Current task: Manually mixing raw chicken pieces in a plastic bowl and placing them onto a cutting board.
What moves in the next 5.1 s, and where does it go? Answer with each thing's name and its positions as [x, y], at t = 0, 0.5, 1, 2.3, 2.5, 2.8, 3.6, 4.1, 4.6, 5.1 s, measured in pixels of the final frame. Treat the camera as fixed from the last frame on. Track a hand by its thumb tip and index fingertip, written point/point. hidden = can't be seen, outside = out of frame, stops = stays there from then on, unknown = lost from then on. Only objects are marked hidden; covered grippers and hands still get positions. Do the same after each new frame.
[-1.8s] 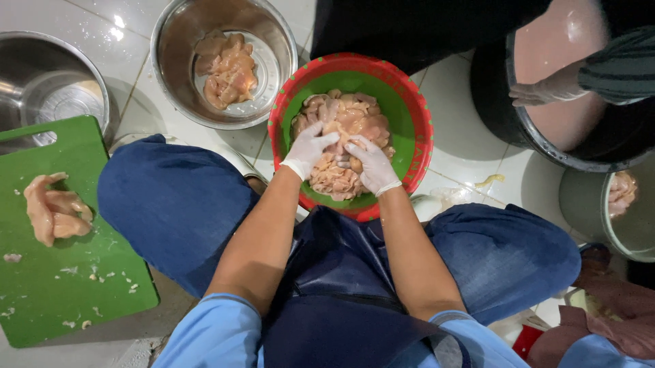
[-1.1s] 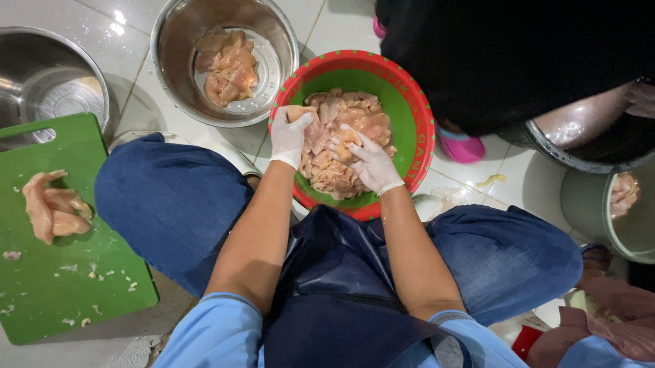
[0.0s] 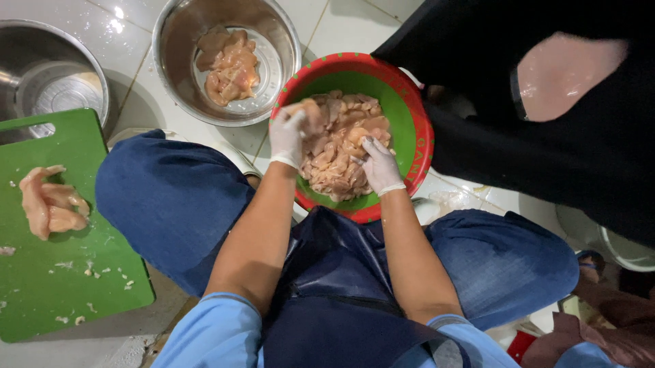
raw chicken slice: [305, 113] [222, 70] [222, 70] hidden hidden hidden hidden hidden hidden hidden
raw chicken chunk: [359, 139] [333, 126] hidden hidden hidden hidden hidden hidden hidden hidden
raw chicken slice: hidden hidden hidden [339, 138] [342, 141] [343, 137] [286, 95] [250, 76] [216, 57] [216, 57]
raw chicken strip: hidden hidden hidden hidden hidden hidden [358, 136] [360, 136] [355, 127] [345, 124]
left hand: [305, 109]/[302, 106] [306, 127]/[291, 122] [307, 134]/[293, 130] [350, 142]/[347, 138] [342, 141]/[337, 142] [344, 142]/[340, 137] [288, 98]/[281, 90] [261, 73]/[243, 68] [353, 133]/[354, 120] [340, 125]/[338, 121]
right hand: [363, 138]/[363, 136] [330, 127]/[332, 122] [322, 84]/[318, 75] [342, 153]/[342, 152] [343, 148]/[345, 144] [349, 142]/[350, 139] [358, 140]/[357, 126] [353, 145]/[355, 121] [355, 132]/[359, 120] [358, 130]/[360, 119]

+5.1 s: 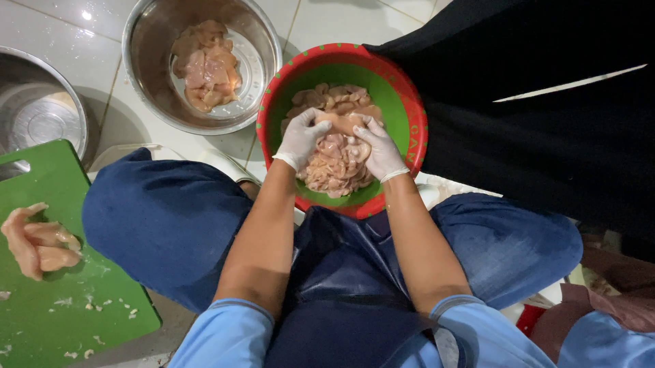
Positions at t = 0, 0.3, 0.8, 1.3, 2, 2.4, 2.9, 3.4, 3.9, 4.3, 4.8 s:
raw chicken strip: [339, 122] [268, 76] [217, 69] [217, 69] hidden hidden hidden hidden hidden hidden hidden
pale pink chicken piece: hidden hidden hidden [331, 123] [199, 56] stops
raw chicken strip: hidden hidden hidden hidden hidden hidden hidden hidden [358, 124] [342, 106] [226, 55]
left hand: [334, 124]/[331, 120] [269, 84]/[258, 83] [346, 133]/[348, 127] [334, 124]/[330, 125] [305, 136]/[300, 132] [314, 137]/[313, 132] [331, 135]/[335, 134] [342, 141]/[335, 134] [319, 122]/[326, 125] [324, 139]/[323, 139] [311, 119]/[321, 123]
right hand: [354, 128]/[354, 117] [363, 128]/[357, 111] [350, 128]/[352, 117] [357, 124]/[353, 119] [351, 179]/[352, 161] [352, 180]/[349, 178] [343, 134]/[338, 129] [356, 131]/[357, 127] [365, 126]/[366, 123] [334, 116]/[335, 107] [324, 71]/[322, 56]

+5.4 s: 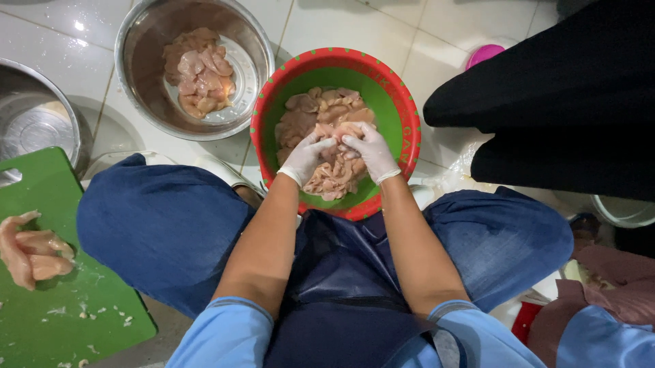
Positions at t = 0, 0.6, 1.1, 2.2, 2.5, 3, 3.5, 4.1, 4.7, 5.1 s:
handful of raw chicken fillets: [346, 132] [343, 133] [348, 140] [361, 132] [354, 130] [340, 131] [215, 77] [58, 259] [48, 277] [48, 277]
left hand: [339, 141]/[338, 131] [343, 144]/[339, 131] [328, 146]/[321, 142] [317, 139]/[314, 140] [345, 140]/[342, 139] [320, 125]/[321, 129] [325, 140]/[329, 135] [293, 144]/[294, 141] [322, 152]/[314, 152] [316, 158]/[299, 155]
right hand: [343, 138]/[345, 125] [346, 135]/[346, 137] [348, 145]/[343, 129] [361, 134]/[366, 126] [365, 129]/[365, 123] [340, 137]/[344, 125] [206, 100]/[205, 92] [11, 262]/outside [345, 108]/[339, 102] [370, 142]/[383, 133]

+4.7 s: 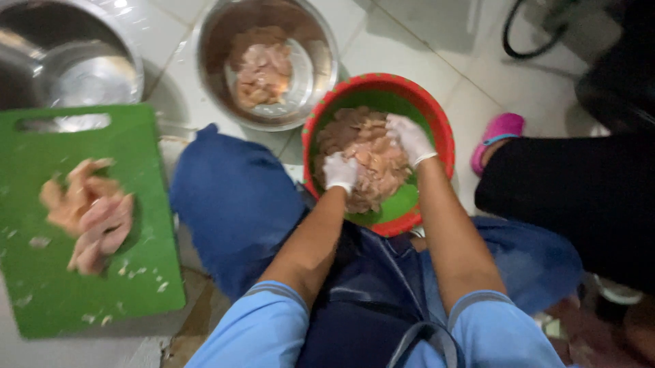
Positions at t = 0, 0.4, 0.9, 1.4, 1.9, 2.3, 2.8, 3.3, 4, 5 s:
left hand: [353, 159]/[344, 157] [346, 163]/[328, 157] [347, 154]/[334, 151] [353, 158]/[349, 152] [345, 161]/[340, 153] [376, 173]/[386, 153] [364, 169]/[370, 153] [364, 173]/[374, 154] [352, 163]/[350, 160] [364, 181]/[375, 167]
right hand: [390, 123]/[385, 116] [397, 162]/[410, 156] [360, 151]/[378, 143] [363, 159]/[366, 157] [382, 171]/[388, 167] [381, 182]/[380, 170] [383, 174]/[381, 171] [383, 171]/[385, 169] [382, 173]/[383, 167] [379, 174]/[378, 170]

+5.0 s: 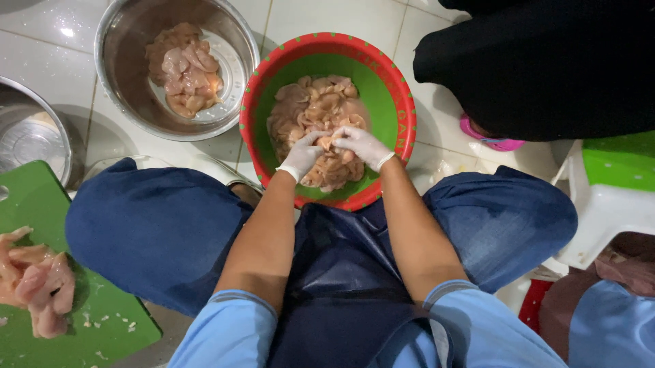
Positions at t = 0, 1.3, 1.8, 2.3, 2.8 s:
orange-pink chicken piece: hidden [305, 105] [209, 73] [221, 72] [221, 72]
raw chicken slice: hidden hidden hidden [333, 125] [310, 124]
left hand: [323, 154]/[330, 136] [300, 107]/[301, 109] [263, 86]/[234, 69] [331, 127]/[328, 126] [315, 124]/[307, 123]
right hand: [333, 143]/[331, 139] [352, 134]/[351, 134] [344, 137]/[341, 133] [343, 141]/[339, 120] [340, 141]/[338, 133]

